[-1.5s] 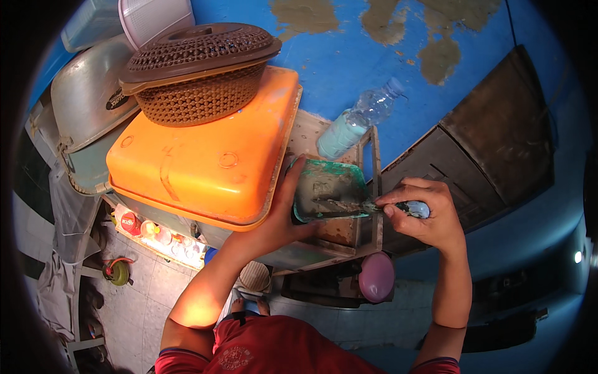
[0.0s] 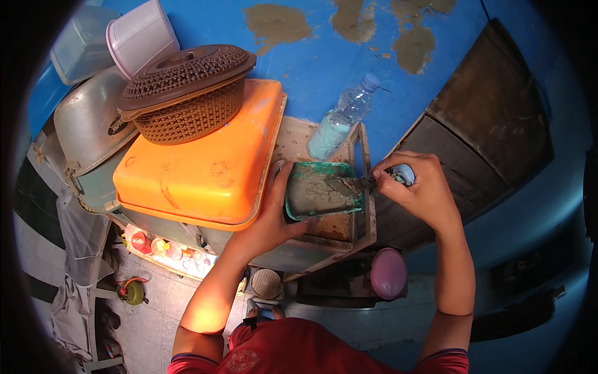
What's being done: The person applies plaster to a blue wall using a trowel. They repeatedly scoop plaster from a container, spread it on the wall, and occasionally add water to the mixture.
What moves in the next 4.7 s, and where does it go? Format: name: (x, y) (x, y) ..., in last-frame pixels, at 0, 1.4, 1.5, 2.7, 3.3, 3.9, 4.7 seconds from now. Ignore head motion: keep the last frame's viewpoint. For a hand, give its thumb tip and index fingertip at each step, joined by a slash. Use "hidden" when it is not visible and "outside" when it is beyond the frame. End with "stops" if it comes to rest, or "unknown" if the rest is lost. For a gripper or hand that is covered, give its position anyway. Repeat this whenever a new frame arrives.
metal trowel with blue and black handle: (368, 183) (376, 162) (382, 160) (353, 182) (365, 198) (350, 203) (360, 197)
right hand: (375, 181)/(376, 172) (367, 164)/(371, 163) (372, 164)/(379, 167) (341, 194)/(342, 182) (356, 199)/(360, 190) (342, 207)/(347, 201) (350, 196)/(354, 189)

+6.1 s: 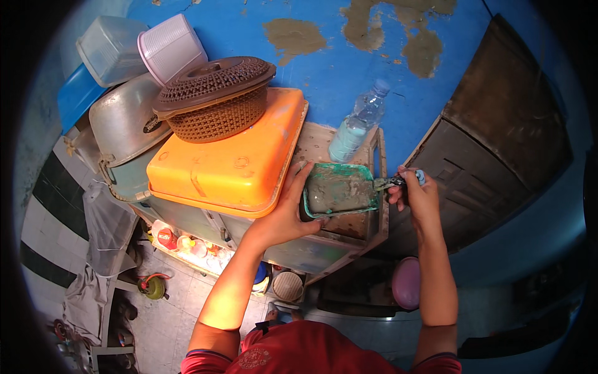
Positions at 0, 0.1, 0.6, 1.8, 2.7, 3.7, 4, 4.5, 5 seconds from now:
metal trowel with blue and black handle: (381, 184) (378, 181) (369, 179) (370, 186) (383, 193) (393, 134) (361, 18) outside outside
right hand: (402, 167)/(399, 173) (396, 163)/(393, 171) (372, 161)/(373, 167) (387, 168)/(382, 177) (404, 188)/(396, 190) (412, 156)/(408, 145) (385, 30)/(378, 31) outside outside

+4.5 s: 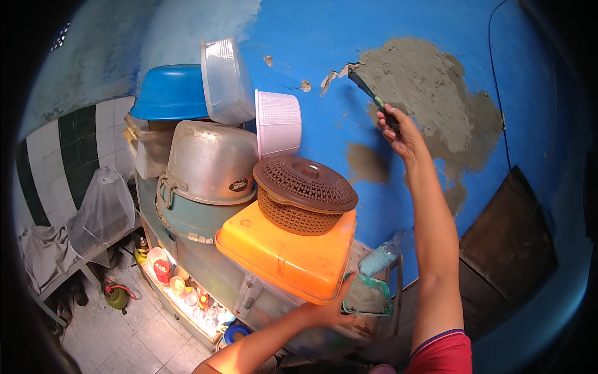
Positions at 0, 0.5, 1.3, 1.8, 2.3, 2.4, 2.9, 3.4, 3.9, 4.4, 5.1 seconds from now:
metal trowel with blue and black handle: (376, 99) (371, 90) (379, 91) (386, 91) (379, 97) (391, 100) (379, 89) (365, 82) (370, 92) (373, 90) (376, 86)
right hand: (387, 107)/(382, 108) (382, 97)/(376, 101) (392, 98)/(387, 106) (399, 97)/(395, 104) (392, 101)/(388, 109) (403, 105)/(398, 112) (389, 94)/(387, 103) (377, 101)/(374, 86) (386, 117)/(376, 96) (390, 112)/(381, 93) (392, 102)/(381, 85)

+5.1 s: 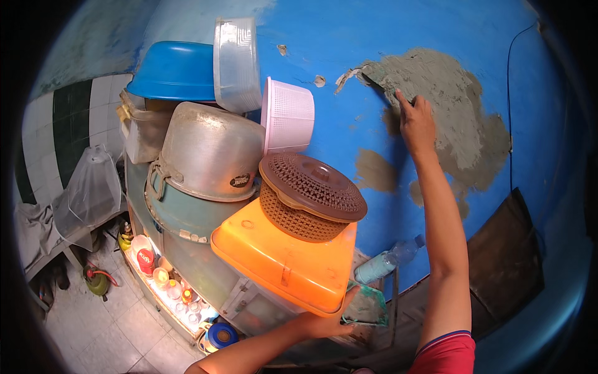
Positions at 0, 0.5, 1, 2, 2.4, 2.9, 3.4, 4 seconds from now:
metal trowel with blue and black handle: (392, 92) (409, 101) (424, 115) (421, 107) (425, 119) (432, 132) (439, 139) (444, 146)
right hand: (406, 111)/(396, 92) (420, 122)/(415, 105) (435, 135)/(430, 117) (438, 128)/(429, 110) (441, 134)/(430, 117) (444, 148)/(436, 130) (447, 162)/(444, 143) (450, 167)/(447, 149)

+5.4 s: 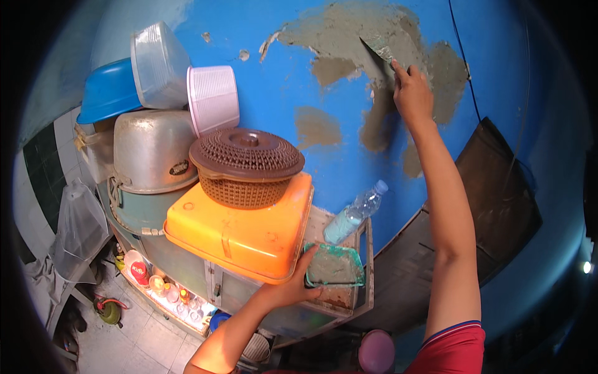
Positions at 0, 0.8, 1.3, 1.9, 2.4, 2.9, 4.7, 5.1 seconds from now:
metal trowel with blue and black handle: (388, 57) (365, 279) (361, 281) (357, 285) (351, 278) (370, 268) stops
right hand: (396, 79)/(391, 66) (380, 285)/(378, 276) (371, 290)/(369, 280) (366, 294)/(363, 282) (362, 288)/(357, 275) (384, 273)/(377, 263) (382, 274)/(377, 263) (384, 276)/(382, 264)

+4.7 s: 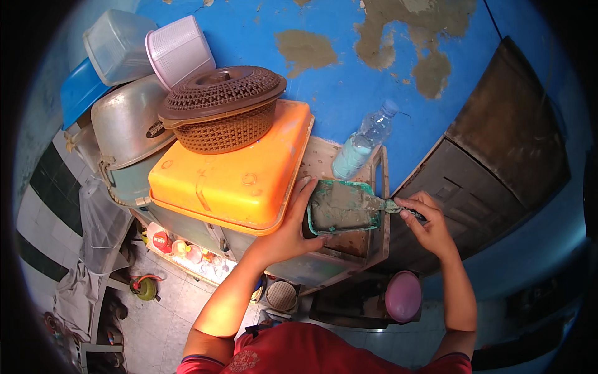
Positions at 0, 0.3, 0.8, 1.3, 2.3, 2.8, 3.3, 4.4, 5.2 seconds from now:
metal trowel with blue and black handle: (389, 206) (390, 208) (392, 208) (414, 141) outside outside outside outside outside
right hand: (403, 216)/(397, 202) (406, 218)/(403, 204) (405, 223)/(404, 208) (426, 159)/(428, 139) outside outside outside/(418, 5) outside/(427, 10) outside

